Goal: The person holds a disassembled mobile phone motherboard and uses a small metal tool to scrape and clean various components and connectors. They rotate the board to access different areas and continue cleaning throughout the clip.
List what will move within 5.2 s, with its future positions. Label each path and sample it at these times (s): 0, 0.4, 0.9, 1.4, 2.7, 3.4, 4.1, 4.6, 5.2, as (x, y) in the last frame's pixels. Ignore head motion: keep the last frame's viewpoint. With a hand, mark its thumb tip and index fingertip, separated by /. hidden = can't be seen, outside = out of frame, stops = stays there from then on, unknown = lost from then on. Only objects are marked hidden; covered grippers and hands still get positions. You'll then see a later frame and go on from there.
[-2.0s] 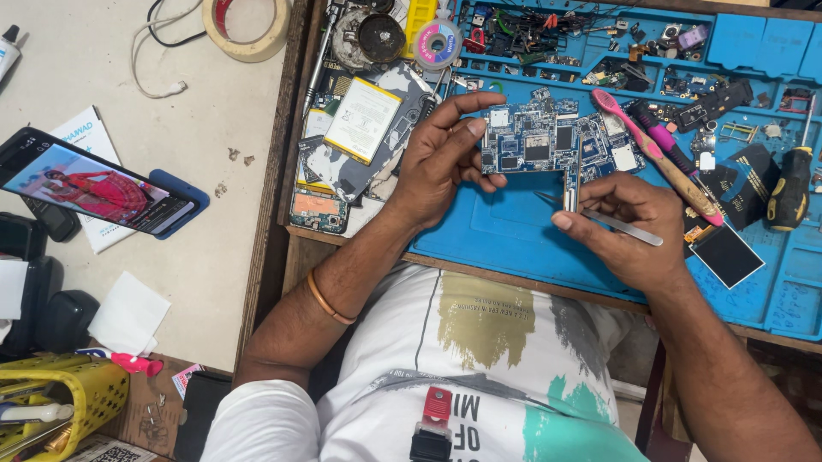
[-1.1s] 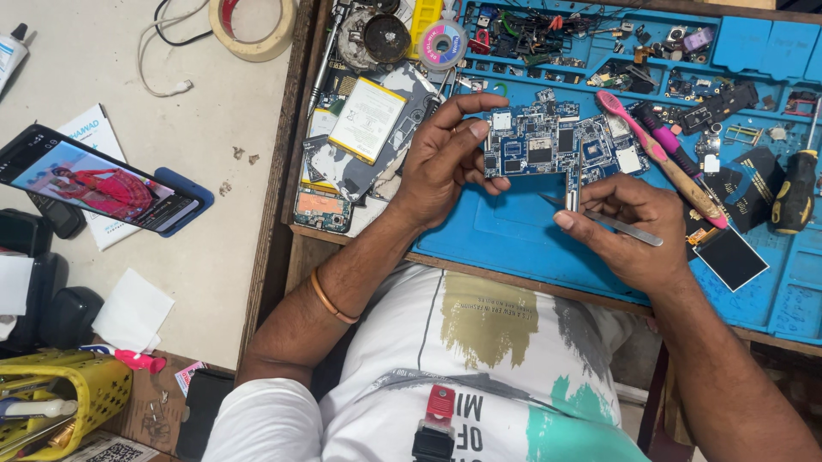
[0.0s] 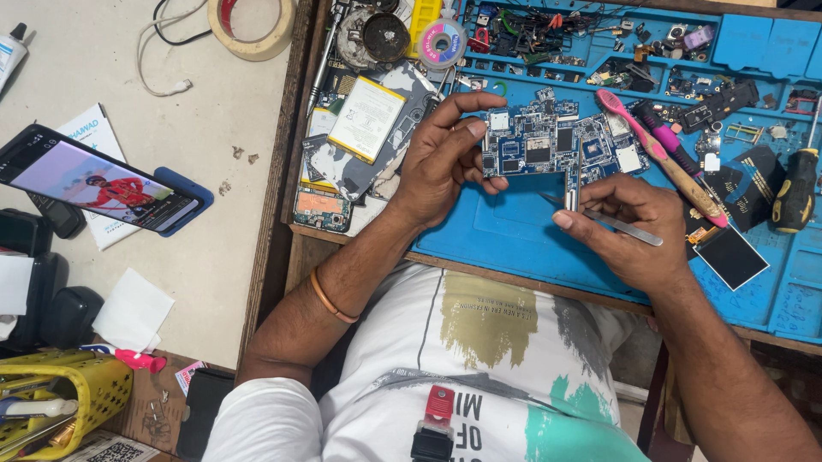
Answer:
right hand: (563, 221)/(576, 207) (562, 221)/(576, 207) (560, 226)/(576, 212) (559, 225)/(575, 211) (581, 202)/(575, 207) (566, 213)/(580, 205) (584, 194)/(579, 205) stops

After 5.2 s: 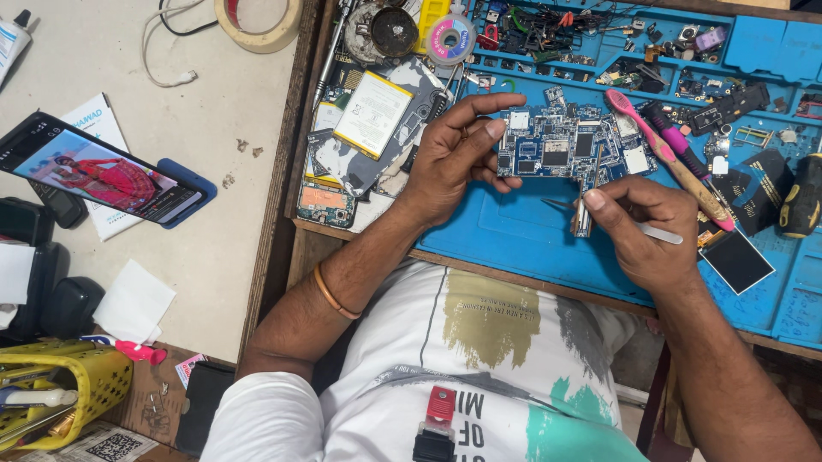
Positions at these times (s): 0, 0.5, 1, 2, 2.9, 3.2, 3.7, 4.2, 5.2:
right hand: (595, 199)/(588, 208) (593, 199)/(588, 208) (592, 199)/(587, 209) (592, 198)/(587, 207) (591, 199)/(585, 206) (590, 200)/(585, 208) (585, 202)/(585, 205) (576, 209)/(584, 207) (582, 205)/(584, 205)

